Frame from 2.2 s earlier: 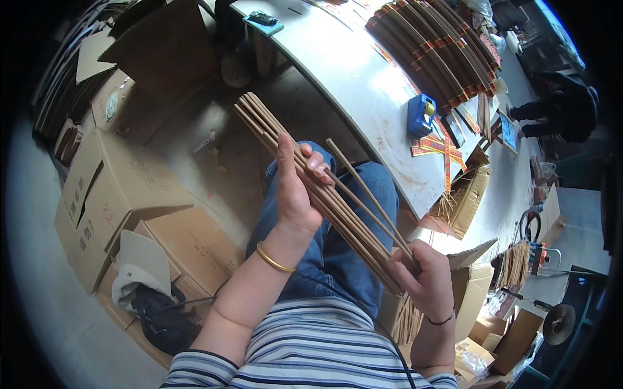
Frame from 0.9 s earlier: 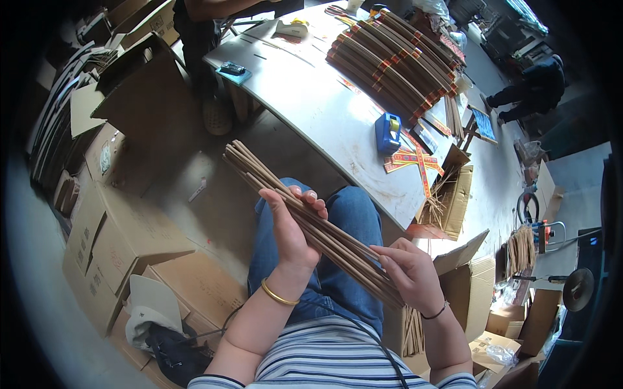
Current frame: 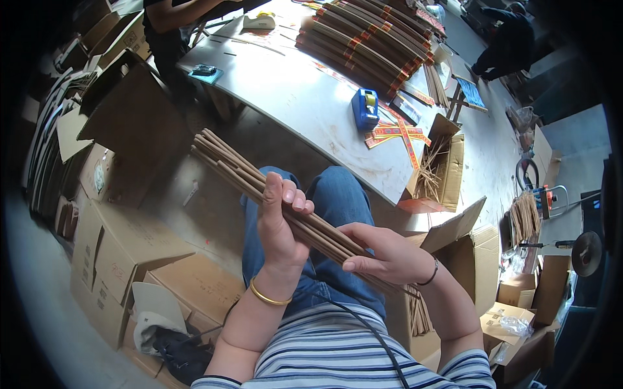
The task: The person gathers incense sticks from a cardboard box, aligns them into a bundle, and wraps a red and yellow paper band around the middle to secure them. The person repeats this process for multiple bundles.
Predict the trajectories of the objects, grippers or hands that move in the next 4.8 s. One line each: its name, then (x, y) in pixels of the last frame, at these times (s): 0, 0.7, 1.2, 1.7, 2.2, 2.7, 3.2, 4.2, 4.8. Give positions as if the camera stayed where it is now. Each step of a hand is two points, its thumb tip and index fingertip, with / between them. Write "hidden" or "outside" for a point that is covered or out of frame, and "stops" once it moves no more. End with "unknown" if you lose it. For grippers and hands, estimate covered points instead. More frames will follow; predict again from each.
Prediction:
bundle of brown incense sticks: (300, 220) (296, 224) (279, 218) (280, 202) (326, 34) (338, 65) (334, 81) (324, 210) (339, 225)
left hand: (263, 176)/(279, 184) (258, 181)/(274, 186) (258, 181)/(271, 177) (274, 155)/(283, 171) (427, 56)/(398, 58) (378, 76)/(364, 77) (326, 12)/(339, 30) (316, 134)/(319, 167) (325, 171)/(336, 189)
right hand: (341, 262)/(336, 235) (337, 265)/(326, 256) (316, 276)/(326, 256) (315, 253)/(326, 237) (319, 102)/(325, 88) (319, 96)/(321, 89) (335, 170)/(332, 167) (345, 264)/(358, 244) (351, 299)/(350, 280)

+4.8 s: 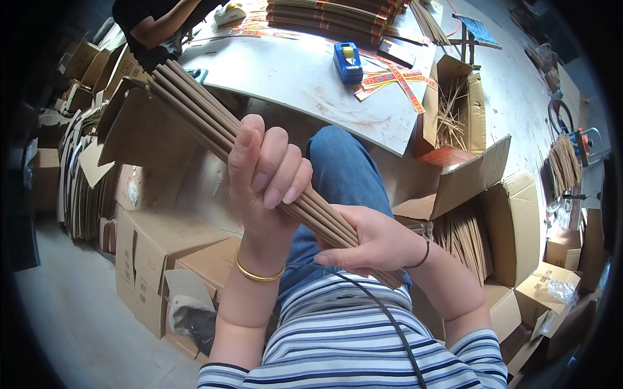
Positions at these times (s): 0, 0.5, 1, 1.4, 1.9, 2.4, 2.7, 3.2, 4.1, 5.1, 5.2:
bundle of brown incense sticks: (277, 180) (281, 178) (280, 179) (285, 176) (296, 179) (316, 191) (318, 194) (325, 193) (289, 182) stops
left hand: (233, 131)/(246, 144) (248, 118)/(269, 150) (277, 128)/(280, 151) (275, 132)/(286, 144) (278, 131)/(294, 154) (268, 124)/(275, 140) (278, 121)/(280, 137) (282, 127)/(291, 137) (247, 134)/(262, 152) (257, 138)/(270, 151) (255, 140)/(270, 150)
right hand: (321, 262)/(326, 241) (322, 247)/(333, 217) (324, 230)/(336, 208) (324, 233)/(341, 209) (330, 221)/(343, 231) (459, 230)/(451, 225) (447, 258)/(450, 260) (444, 262)/(448, 264) (413, 248)/(416, 241) (328, 230)/(340, 184) (322, 235)/(333, 206)

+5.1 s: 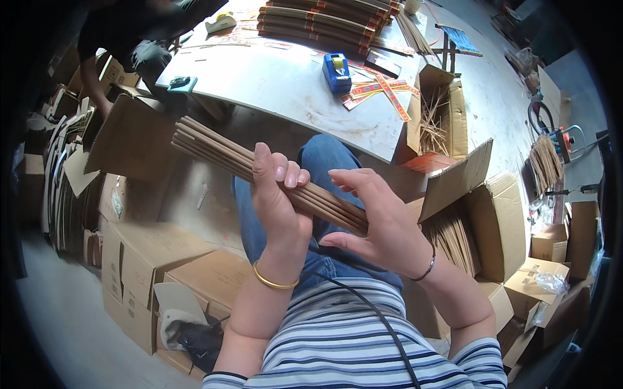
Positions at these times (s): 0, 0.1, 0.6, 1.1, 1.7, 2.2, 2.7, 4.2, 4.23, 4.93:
bundle of brown incense sticks: (290, 191) (287, 189) (219, 75) (271, 42) (257, 54) (269, 90) (268, 103) (274, 28) (277, 24) (301, 30)
left hand: (256, 146)/(268, 159) (254, 147)/(269, 157) (230, 28)/(224, 47) (300, 29)/(288, 30) outside outside/(242, 1) outside/(261, 9) outside outside outside
right hand: (327, 234)/(337, 189) (320, 240)/(329, 211) (264, 153)/(277, 140) (267, 74)/(269, 67) (267, 138)/(279, 138) (290, 205)/(300, 186) (296, 216)/(306, 203) (282, 109)/(293, 112) (273, 106)/(286, 107) (273, 64)/(277, 68)

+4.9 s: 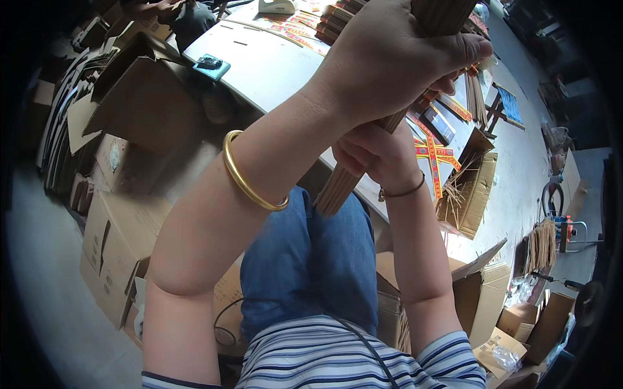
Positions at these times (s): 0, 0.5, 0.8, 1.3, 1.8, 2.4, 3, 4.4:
bundle of brown incense sticks: (401, 102) (454, 252) (436, 288) (417, 310) (389, 276) (320, 201) (364, 240) (357, 301)
red and yellow paper band: (434, 169) (434, 169) (434, 169) (434, 169) (434, 169) (444, 179) (337, 328) (339, 326)
left hand: (484, 57)/(456, 59) (375, 273)/(364, 250) (369, 330)/(359, 313) (368, 337)/(354, 309) (353, 306)/(335, 291) (306, 255)/(295, 257) (330, 296)/(330, 282) (336, 327)/(308, 311)
right hand: (343, 126)/(345, 131) (449, 238)/(442, 258) (460, 289)/(448, 296) (402, 327)/(404, 324) (414, 273)/(397, 279) (438, 191)/(437, 195) (345, 299)/(348, 291) (327, 325)/(334, 316)

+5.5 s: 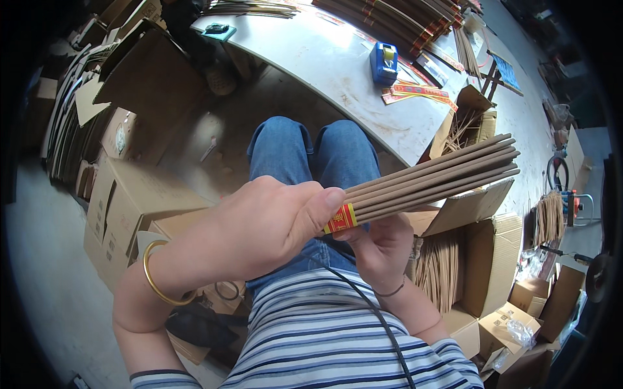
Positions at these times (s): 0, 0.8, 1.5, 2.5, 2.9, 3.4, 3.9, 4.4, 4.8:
bundle of brown incense sticks: (365, 202) (376, 214) (383, 224) (401, 254) (341, 216) (315, 232) (313, 232) (316, 234) (310, 235)
red and yellow paper band: (340, 219) (347, 232) (358, 243) (377, 289) (344, 245) (322, 269) (305, 202) (312, 226) (308, 245)
left hand: (338, 191)/(307, 226) (347, 207)/(316, 242) (353, 217)/(323, 253) (380, 254)/(361, 224) (330, 226)/(314, 212) (305, 233)/(312, 196) (322, 250)/(307, 162) (317, 248)/(312, 165) (315, 246)/(323, 191)
right hand: (331, 232)/(337, 204) (336, 232)/(341, 222) (357, 220)/(367, 208) (379, 265)/(357, 223) (370, 284)/(381, 252) (347, 246)/(321, 231) (329, 216)/(329, 207) (338, 230)/(331, 224) (334, 252)/(323, 235)

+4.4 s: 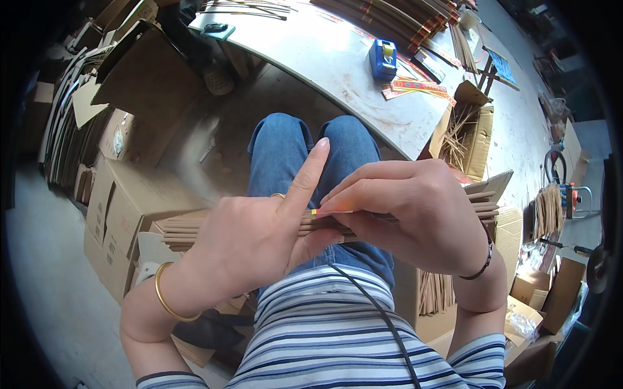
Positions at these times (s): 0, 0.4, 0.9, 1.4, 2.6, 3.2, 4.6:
bundle of brown incense sticks: (328, 224) (321, 226) (321, 227) (323, 229) (330, 216) (338, 220) (353, 133)
red and yellow paper band: (329, 212) (331, 231) (344, 249) (342, 253) (353, 244) (360, 245) (324, 189)
left hand: (328, 239)/(321, 156) (326, 238)/(332, 182) (310, 240)/(341, 185) (303, 250)/(344, 182) (323, 240)/(342, 196) (328, 241)/(353, 198) (287, 157)/(330, 156)
right hand: (351, 219)/(344, 212) (346, 241)/(336, 224) (349, 243)/(343, 229) (357, 256)/(331, 240) (363, 245)/(350, 224) (374, 250)/(361, 236) (337, 197)/(349, 196)

